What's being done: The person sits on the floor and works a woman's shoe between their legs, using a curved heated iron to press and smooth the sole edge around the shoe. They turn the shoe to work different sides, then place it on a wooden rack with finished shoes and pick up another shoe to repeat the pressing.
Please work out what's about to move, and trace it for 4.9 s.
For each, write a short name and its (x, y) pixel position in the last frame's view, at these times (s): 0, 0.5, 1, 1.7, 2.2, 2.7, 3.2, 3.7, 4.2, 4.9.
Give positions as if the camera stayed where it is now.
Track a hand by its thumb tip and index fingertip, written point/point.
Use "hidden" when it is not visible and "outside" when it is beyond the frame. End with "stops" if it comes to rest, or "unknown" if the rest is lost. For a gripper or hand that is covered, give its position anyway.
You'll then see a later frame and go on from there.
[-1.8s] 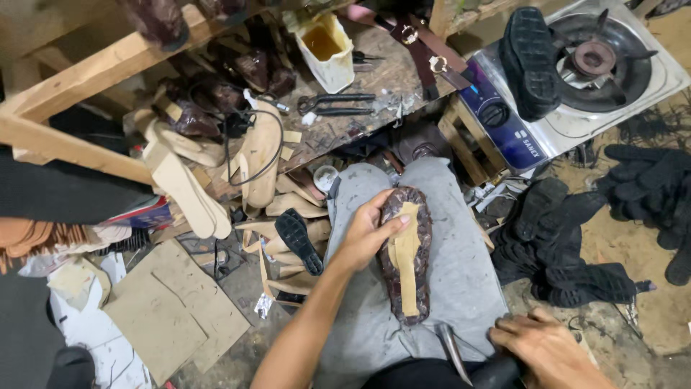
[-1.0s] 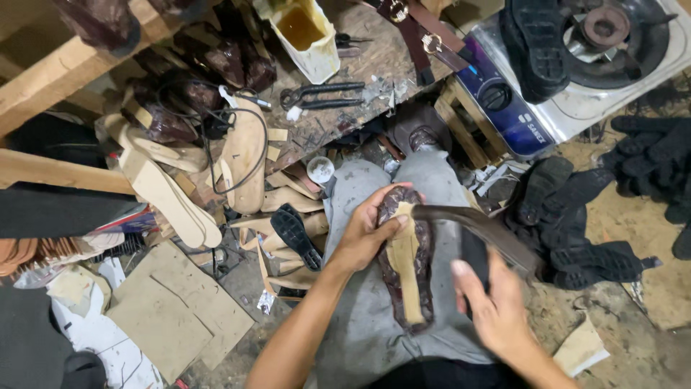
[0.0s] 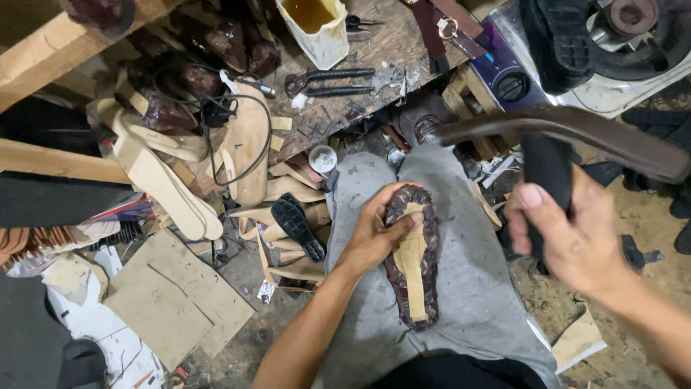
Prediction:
brown patterned shoe on a wooden last: (411, 256) (415, 276) (416, 278) (413, 298) (415, 290) (396, 283) (392, 222) (393, 222) (403, 232) (387, 226)
curved metal cobbler's hammer with black handle: (546, 146) (468, 257) (548, 305) (438, 305) outside outside outside (581, 337) (547, 306) outside
left hand: (419, 219)/(418, 190) (421, 231)/(422, 200) (421, 236)/(423, 206) (361, 211)/(431, 211) (359, 211)/(427, 214) (356, 254)/(344, 223) (323, 219)/(323, 202) (329, 213)/(328, 201) (349, 221)/(334, 196) (338, 201)/(328, 176)
right hand: (520, 176)/(515, 189) (458, 273)/(461, 264) (510, 286)/(496, 276) (446, 308)/(462, 287) (439, 356)/(445, 330) (518, 363)/(523, 344) (581, 361)/(600, 354) (527, 315)/(526, 304) (510, 318)/(514, 301) (528, 366)/(527, 344)

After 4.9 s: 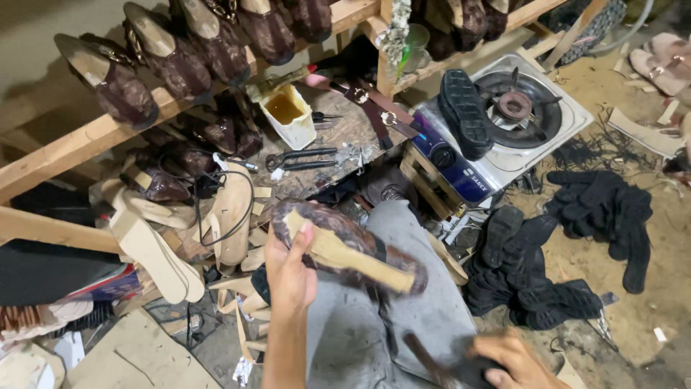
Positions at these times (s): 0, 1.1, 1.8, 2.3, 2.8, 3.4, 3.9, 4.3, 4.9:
brown patterned shoe on a wooden last: (348, 247) (364, 263) (318, 292) (310, 300) (318, 283) (310, 262) (311, 264) (302, 267) (297, 286)
curved metal cobbler's hammer with black handle: (459, 373) (427, 385) stops
black rubber sole: (468, 110) (494, 76) (436, 180) (449, 211) (410, 233) (358, 280) (359, 285) (350, 291) (293, 312)
left hand: (307, 228)/(299, 210) (340, 222)/(351, 211) (313, 288)/(292, 255) (300, 288)/(277, 263) (314, 270)/(289, 234) (324, 282)/(302, 241) (320, 280)/(304, 247) (309, 283)/(298, 251) (220, 283)/(229, 258)
right hand: (480, 365)/(476, 346) (481, 62)/(484, 36) (461, 197)/(448, 180) (466, 200)/(441, 192) (421, 241)/(399, 241) (365, 291)/(352, 287) (363, 293)/(353, 291) (355, 296)/(349, 301) (313, 329)/(338, 335)

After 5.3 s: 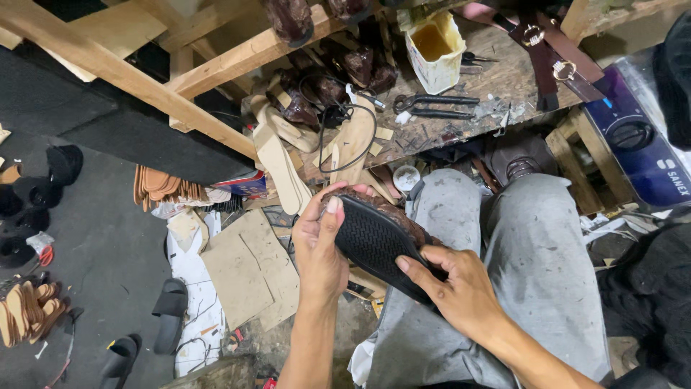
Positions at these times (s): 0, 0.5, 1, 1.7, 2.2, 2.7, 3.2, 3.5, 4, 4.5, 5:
brown patterned shoe on a wooden last: (397, 219) (400, 220) (401, 215) (498, 275) (502, 242) (500, 235) (502, 223) (499, 278) (563, 263) (555, 269) (506, 258)
black rubber sole: (387, 249) (378, 241) (380, 236) (525, 308) (510, 304) (506, 292) (504, 280) (505, 335) (570, 310) (555, 316) (518, 295)
left hand: (337, 202)/(346, 183) (366, 215)/(359, 201) (391, 241)/(370, 207) (455, 339)/(440, 299) (496, 273)/(484, 251) (491, 267)/(480, 250) (494, 255)/(477, 239) (517, 309)/(506, 245) (596, 338)/(608, 261) (582, 338)/(595, 281) (516, 309)/(519, 263)
right hand: (405, 262)/(431, 280) (401, 263)/(417, 272) (403, 252)/(424, 262) (567, 306)/(608, 264) (522, 302)/(545, 268) (515, 290)/(531, 255) (512, 274)/(544, 195) (521, 336)/(541, 238) (590, 313)/(634, 288) (565, 318)/(611, 313) (522, 309)/(555, 283)

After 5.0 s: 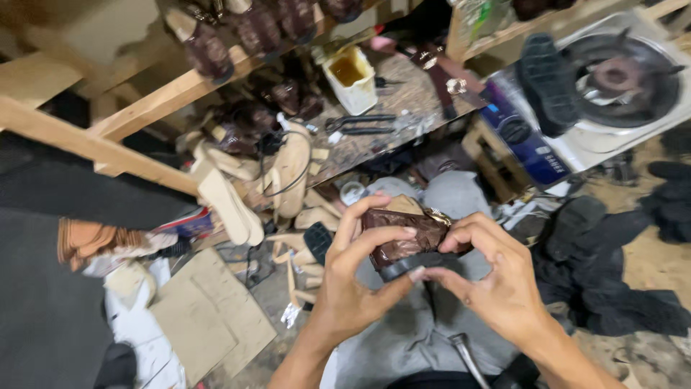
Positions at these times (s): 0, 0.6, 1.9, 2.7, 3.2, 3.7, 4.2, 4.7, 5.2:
brown patterned shoe on a wooden last: (408, 234) (378, 240) (398, 236) (435, 230) (422, 216) (414, 242) (411, 242) (379, 240) (395, 229)
black rubber sole: (421, 263) (386, 261) (417, 249) (459, 236) (421, 235) (400, 282) (396, 278) (382, 262) (409, 247)
left hand: (419, 274)/(411, 234) (371, 270)/(358, 238) (421, 251)/(413, 220) (468, 244)/(462, 206) (422, 239)/(396, 200) (405, 289)/(391, 253) (400, 281)/(382, 249) (348, 262)/(344, 240) (391, 262)/(379, 251)
right hand: (432, 277)/(448, 248) (410, 269)/(416, 241) (438, 251)/(443, 232) (483, 232)/(473, 214) (425, 252)/(441, 205) (422, 284)/(426, 270) (418, 276)/(425, 260) (411, 271)/(407, 220) (433, 253)/(425, 218)

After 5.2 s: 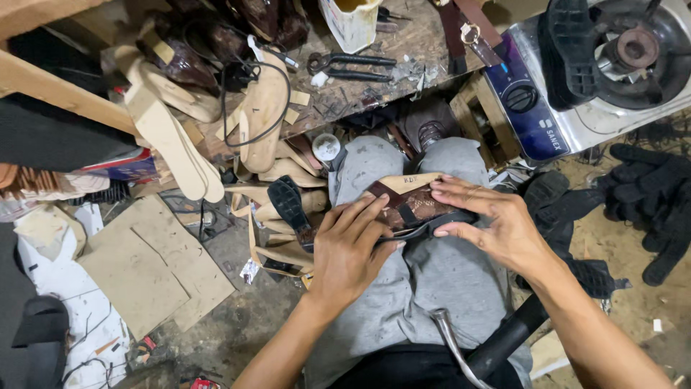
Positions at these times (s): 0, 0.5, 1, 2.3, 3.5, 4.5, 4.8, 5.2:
brown patterned shoe on a wooden last: (402, 207) (396, 207) (393, 210) (384, 213) (375, 237) (401, 289) (412, 288) (409, 258)
curved metal cobbler's hammer with black handle: (484, 357) (484, 357) (484, 357) (484, 357) (484, 357) (495, 362) (533, 320) (498, 258)
black rubber sole: (416, 230) (411, 230) (401, 232) (384, 241) (366, 241) (422, 276) (439, 281) (434, 250)
left hand: (395, 246)/(382, 234) (397, 245)/(386, 235) (395, 240)/(381, 219) (345, 243)/(341, 216) (292, 194)/(346, 167) (383, 208)/(401, 191) (422, 194)/(436, 203) (406, 161)/(434, 194)
right hand: (441, 238)/(436, 197) (424, 244)/(424, 202) (418, 230)/(421, 195) (407, 240)/(407, 195) (422, 284)/(407, 249) (518, 383)/(501, 356) (504, 311)/(505, 288) (474, 251)/(466, 241)

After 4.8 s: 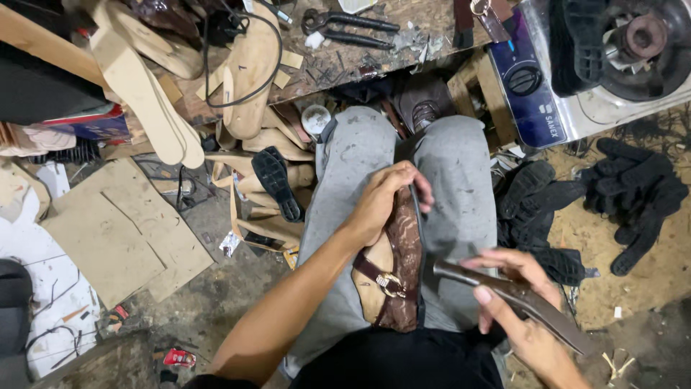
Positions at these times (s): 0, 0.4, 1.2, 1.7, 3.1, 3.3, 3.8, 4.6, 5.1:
brown patterned shoe on a wooden last: (393, 265) (392, 234) (393, 187) (397, 182) (407, 222) (408, 224) (478, 214) (430, 230) (428, 232)
curved metal cobbler's hammer with black handle: (510, 300) (472, 220) (470, 162) (467, 140) (450, 60) (495, 144) (612, 318) (642, 376) (636, 385)
black rubber sole: (420, 259) (418, 228) (416, 179) (418, 174) (432, 210) (438, 212) (509, 215) (491, 285) (487, 300)
left hand: (411, 169)/(424, 180) (397, 134)/(423, 171) (394, 108)/(418, 146) (395, 105)/(419, 143) (408, 133)/(427, 160) (415, 118)/(445, 153) (499, 114)/(539, 159) (502, 222)/(508, 251) (505, 239)/(507, 268)
right hand: (482, 291)/(485, 268) (458, 231)/(451, 221) (462, 180)/(456, 180) (462, 159)/(454, 159) (437, 134)/(425, 128) (486, 163)/(472, 150) (569, 278)/(562, 239) (551, 342)/(549, 312) (544, 338)/(542, 313)

